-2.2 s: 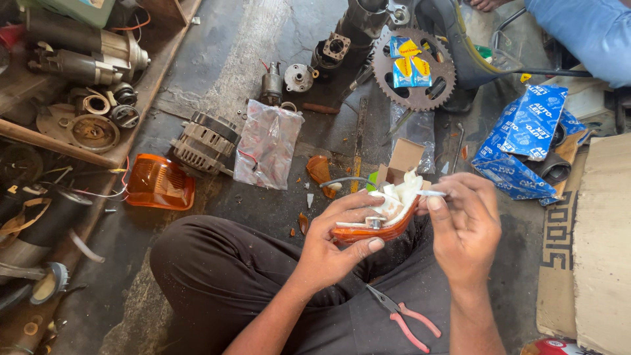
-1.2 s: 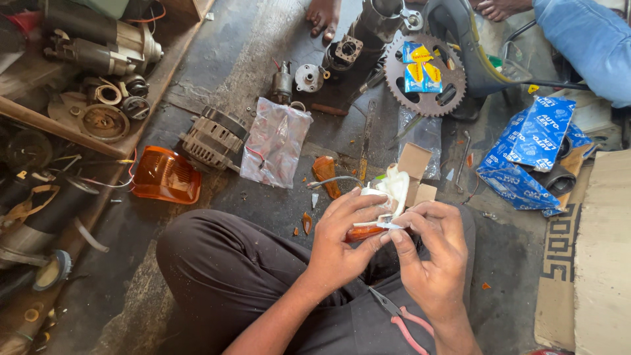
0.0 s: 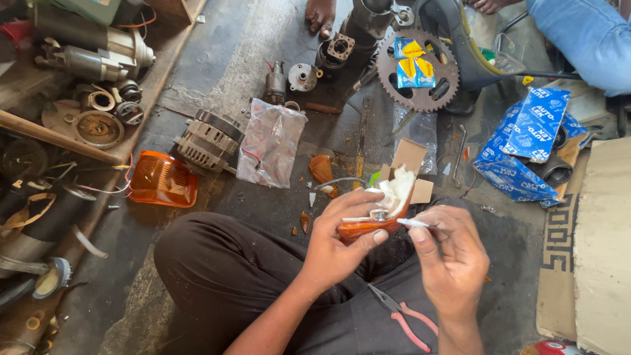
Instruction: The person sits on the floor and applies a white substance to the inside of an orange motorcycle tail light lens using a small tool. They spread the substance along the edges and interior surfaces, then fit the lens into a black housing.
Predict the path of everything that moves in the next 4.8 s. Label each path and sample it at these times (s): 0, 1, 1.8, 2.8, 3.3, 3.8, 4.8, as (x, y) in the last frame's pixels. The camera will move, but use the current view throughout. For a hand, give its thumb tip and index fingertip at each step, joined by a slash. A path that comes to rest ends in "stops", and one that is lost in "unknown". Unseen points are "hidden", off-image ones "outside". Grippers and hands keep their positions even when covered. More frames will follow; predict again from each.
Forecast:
small white glue tube: (415, 224) (399, 227) (403, 227) (389, 227) (414, 221) (402, 222) (411, 219)
right hand: (417, 229)/(422, 219) (400, 228)/(409, 219) (405, 227)/(414, 218) (391, 230)/(396, 219) (414, 225)/(420, 216) (404, 225)/(413, 217) (415, 220)/(421, 208)

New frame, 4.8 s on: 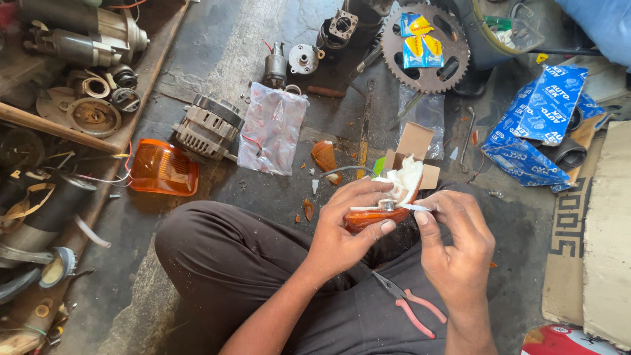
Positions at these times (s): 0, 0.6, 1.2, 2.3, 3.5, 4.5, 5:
small white glue tube: (417, 208) (429, 202) (438, 194) (452, 173) (392, 211) (389, 210) (387, 211)
right hand: (421, 208)/(427, 196) (429, 203)/(433, 193) (440, 196)/(442, 188) (453, 176)/(457, 171) (395, 213)/(403, 202) (390, 213)/(398, 203) (388, 215)/(394, 203)

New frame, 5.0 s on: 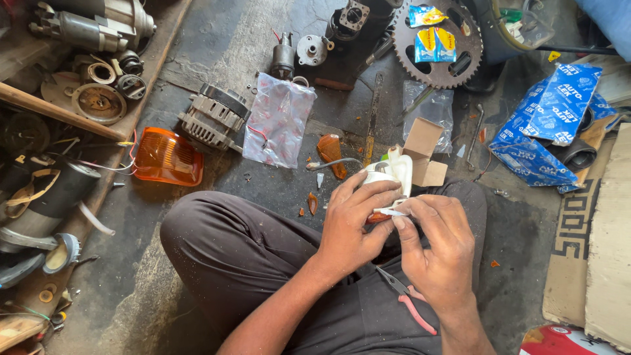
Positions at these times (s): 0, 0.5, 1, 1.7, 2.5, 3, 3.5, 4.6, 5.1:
orange indicator lamp with white backing: (388, 189) (388, 189) (390, 189) (388, 192) (391, 202) (394, 201) (388, 183) (410, 158) (400, 157)
small white glue tube: (395, 212) (402, 209) (404, 210) (408, 208) (421, 205) (449, 187) (479, 158) (484, 153) (484, 153)
left hand: (396, 223)/(398, 195) (399, 220)/(398, 193) (401, 221)/(398, 194) (400, 220)/(396, 195) (396, 218)/(395, 194) (390, 217)/(391, 194) (352, 162)/(364, 146) (354, 113)/(387, 115) (375, 138)/(391, 120)
right hand: (397, 216)/(404, 205) (404, 212)/(409, 203) (404, 214)/(408, 202) (408, 210)/(409, 201) (423, 210)/(429, 200) (453, 189)/(457, 186) (484, 150)/(486, 148) (442, 194)/(443, 160) (442, 190)/(432, 159)

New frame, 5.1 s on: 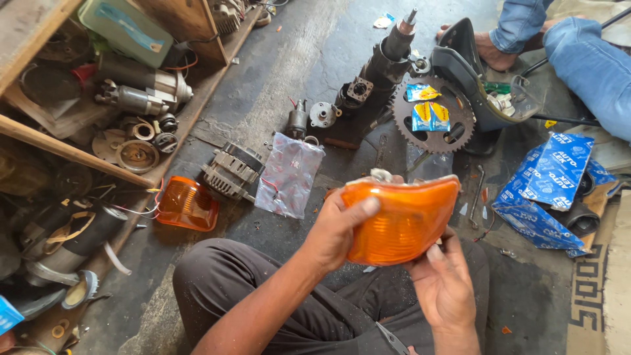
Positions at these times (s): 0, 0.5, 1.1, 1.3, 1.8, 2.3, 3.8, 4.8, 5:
orange indicator lamp with white backing: (399, 219) (446, 235) (492, 257) (524, 270) (564, 291) (535, 282) (380, 249) (391, 252) (401, 244)
left hand: (374, 204)/(390, 186) (408, 254)/(409, 181) (360, 176)/(353, 132) (300, 146)/(276, 117) (356, 196)/(375, 159) (455, 347)/(498, 310) (342, 216)/(377, 205) (378, 261)/(379, 207) (391, 264)/(366, 192)
right hand: (439, 252)/(432, 220) (483, 257)/(460, 213) (528, 279)/(489, 228) (553, 297)/(505, 247) (589, 315)/(547, 270) (560, 299)/(515, 257) (386, 303)/(423, 286) (463, 256)/(493, 234) (439, 263)/(445, 248)

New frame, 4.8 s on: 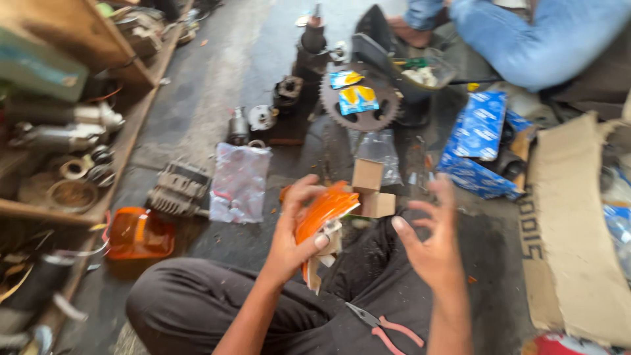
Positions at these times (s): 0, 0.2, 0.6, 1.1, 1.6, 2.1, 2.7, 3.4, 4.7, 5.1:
orange indicator lamp with white backing: (323, 225) (330, 216) (307, 206) (273, 216) (284, 215) (294, 223) (305, 229) stops
left hand: (326, 240)/(319, 190) (340, 240)/(305, 178) (319, 223)/(278, 177) (276, 208)/(259, 190) (285, 227)/(273, 215) (300, 244)/(281, 219) (549, 258)/(578, 217) (560, 247)/(583, 235) (549, 208)/(580, 236) (516, 210)/(528, 205)
right hand: (403, 217)/(426, 191) (385, 229)/(388, 214) (423, 250)/(425, 240) (609, 259)/(616, 249) (449, 284)/(453, 279) (329, 334)/(338, 325) outside (593, 235)/(595, 219) outside outside

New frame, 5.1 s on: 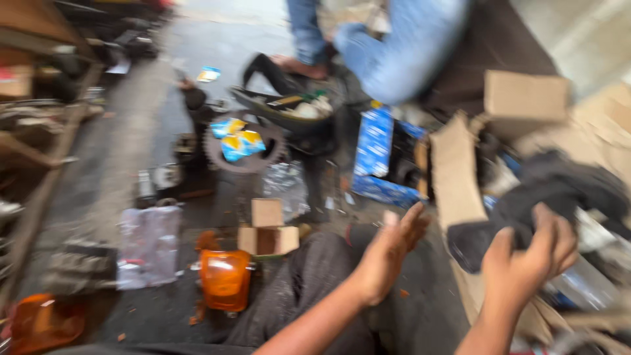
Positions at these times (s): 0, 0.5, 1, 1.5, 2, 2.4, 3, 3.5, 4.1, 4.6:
orange indicator lamp with white backing: (225, 279) (225, 279) (231, 281) (217, 286) (321, 239) (383, 244) (381, 247) (214, 293) (194, 301) (229, 285)
dark grey cloth rag: (532, 202) (405, 263) stops
left hand: (391, 219)/(419, 208) (137, 227)/(158, 222) outside/(16, 267) (75, 253)/(71, 241) (183, 256)/(186, 244) (207, 267)/(209, 257) (250, 293)/(252, 281) (187, 310)/(224, 272) (179, 322)/(228, 252) (235, 290)/(221, 259)
right hand: (510, 230)/(533, 215) (300, 270)/(304, 252) (237, 268)/(258, 269) (225, 269)/(231, 267) (362, 233)/(351, 220) (414, 240)/(399, 233) (392, 252)/(414, 242) outside/(241, 309) (289, 321)/(301, 279) (279, 269)/(277, 249)

